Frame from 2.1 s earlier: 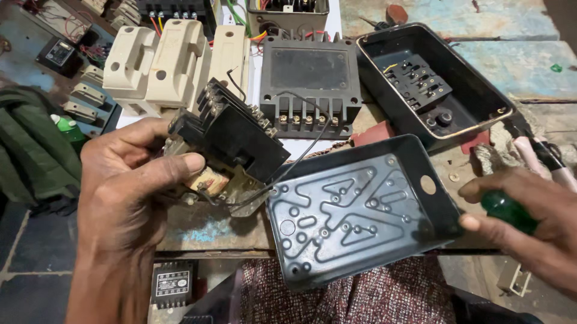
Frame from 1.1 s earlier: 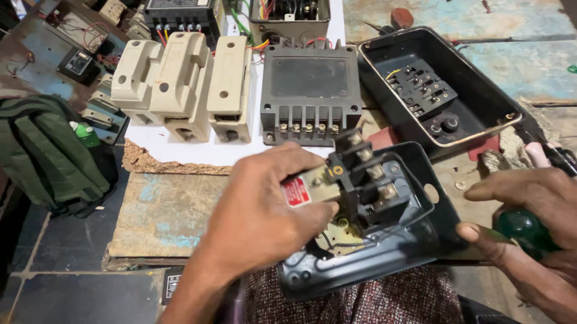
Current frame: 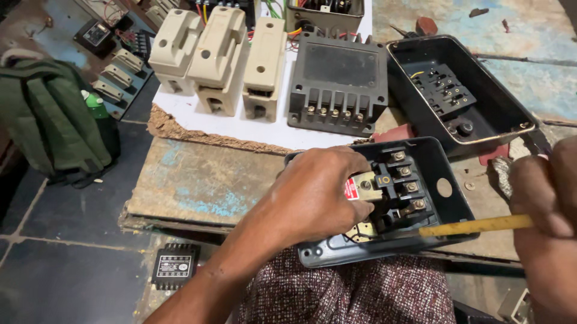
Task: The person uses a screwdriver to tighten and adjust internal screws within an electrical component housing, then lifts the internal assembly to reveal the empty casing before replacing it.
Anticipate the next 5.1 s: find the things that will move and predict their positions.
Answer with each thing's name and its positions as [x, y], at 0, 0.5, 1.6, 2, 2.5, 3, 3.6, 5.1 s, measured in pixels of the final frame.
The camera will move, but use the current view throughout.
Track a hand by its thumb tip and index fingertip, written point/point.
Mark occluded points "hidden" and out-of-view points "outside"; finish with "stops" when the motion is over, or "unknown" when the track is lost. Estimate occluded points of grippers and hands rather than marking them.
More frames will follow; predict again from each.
black contactor assembly with red label: [383, 192] [380, 197] [372, 205] [374, 207] [367, 206] [367, 207] [369, 207] [363, 199]
green-handled screwdriver with yellow shaft: [514, 222] [503, 225] [433, 247] [398, 258] [371, 243] [376, 234] [390, 228] [329, 251]
left hand: [362, 211]/[368, 177] [360, 211]/[360, 185] [372, 204]/[355, 193] [367, 207]/[354, 193] [364, 211]/[351, 194] [365, 212]/[352, 193] [364, 210]/[350, 195] [318, 207]/[351, 180]
right hand: [565, 172]/outside outside unknown

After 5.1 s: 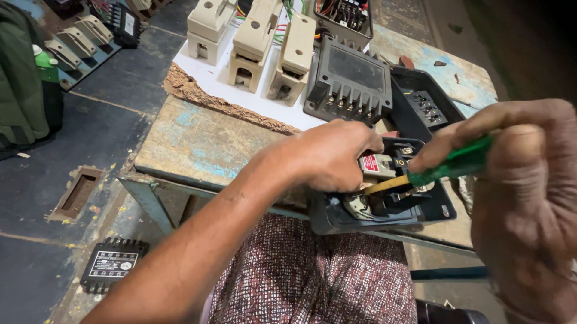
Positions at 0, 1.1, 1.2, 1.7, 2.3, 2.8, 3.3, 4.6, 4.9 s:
green-handled screwdriver with yellow shaft: [419, 177] [427, 176] [428, 176] [428, 173] stops
left hand: [345, 179]/[369, 161] [348, 185]/[372, 151] [349, 185]/[372, 151] [346, 180]/[373, 155] [349, 181]/[374, 158] [346, 179]/[374, 154] [354, 186]/[374, 154] stops
right hand: [507, 154]/[474, 151] [444, 164]/[476, 117] [442, 168]/[474, 118] [442, 171]/[469, 115] [441, 165]/[462, 110] [434, 160]/[461, 110] [434, 163]/[457, 109] [432, 159]/[470, 112] [438, 166]/[466, 110]

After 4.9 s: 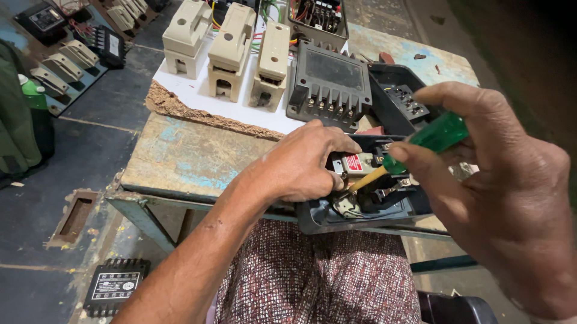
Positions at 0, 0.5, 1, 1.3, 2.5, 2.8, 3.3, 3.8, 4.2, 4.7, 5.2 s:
green-handled screwdriver with yellow shaft: [397, 162] [396, 163] [399, 162] [401, 163] [402, 167] [400, 170] [401, 166] [456, 168] [455, 179] [448, 186] [447, 187]
right hand: [407, 156]/[424, 101] [399, 161]/[413, 108] [402, 158]/[425, 107] [404, 159]/[426, 107] [406, 152]/[430, 114] [401, 152]/[430, 111] [403, 157]/[429, 115] [477, 157]/[492, 131] [470, 171]/[534, 131] [458, 172]/[527, 154] [458, 176]/[524, 158]

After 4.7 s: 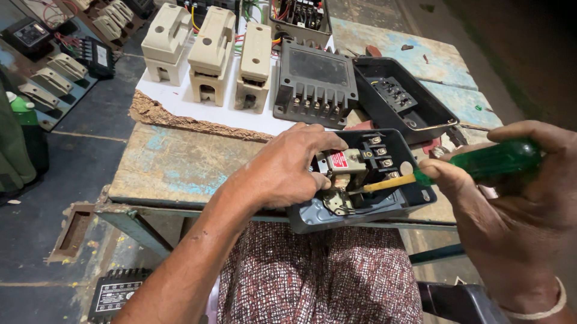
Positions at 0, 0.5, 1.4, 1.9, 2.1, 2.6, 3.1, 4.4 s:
green-handled screwdriver with yellow shaft: [426, 176] [426, 177] [420, 183] [434, 186] [434, 187] [437, 190] [438, 191] [426, 169]
right hand: [435, 161]/[499, 138] [436, 165]/[497, 142] [448, 179]/[482, 141] [463, 185]/[508, 148] [459, 187]/[512, 153] [460, 189]/[516, 164] [461, 190]/[513, 156] [440, 161]/[466, 121]

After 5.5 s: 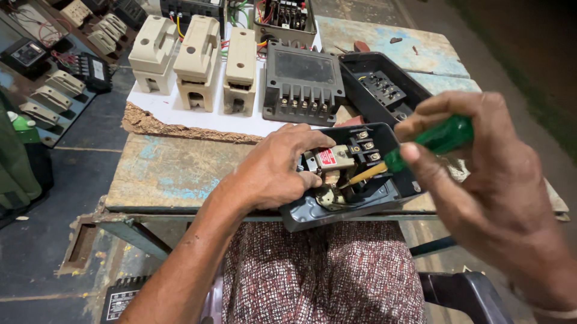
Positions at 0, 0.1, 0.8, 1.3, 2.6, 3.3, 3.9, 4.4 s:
right hand: [403, 148]/[426, 115] [410, 142]/[431, 110] [406, 156]/[423, 114] [404, 155]/[417, 120] [409, 144]/[419, 106] [403, 150]/[417, 114] [398, 138]/[422, 105] [397, 151]/[414, 114]

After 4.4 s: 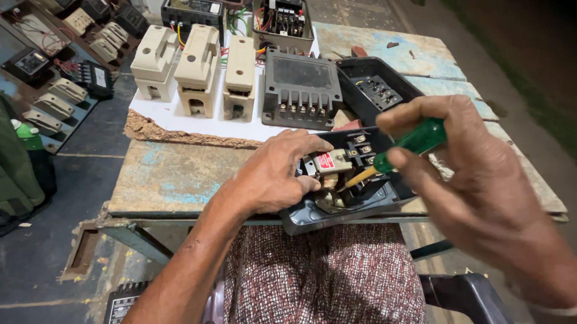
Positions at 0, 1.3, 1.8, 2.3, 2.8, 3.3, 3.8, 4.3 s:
black contactor assembly with red label: [343, 167] [341, 168] [341, 167] [342, 172] [346, 192] [366, 206] [337, 167] [307, 167]
blue-grey metal housing base: [347, 182] [347, 182] [347, 182] [351, 180] [353, 198] [372, 191] [337, 164] [297, 165]
green-handled screwdriver with yellow shaft: [386, 161] [386, 156] [391, 155] [539, 172] [428, 224] [430, 212] [439, 160] [471, 154]
left hand: [318, 188]/[326, 151] [314, 190]/[322, 152] [298, 151]/[285, 117] [271, 159]/[277, 136] [279, 185]/[281, 170] [310, 227]/[307, 172] [305, 192]/[296, 173] [286, 202]/[266, 169]
right hand: [390, 154]/[405, 117] [393, 153]/[399, 118] [391, 137]/[416, 114] [551, 112]/[537, 106] [401, 212]/[404, 230] [406, 188]/[397, 184] [412, 120]/[406, 117] [551, 118]/[521, 142]

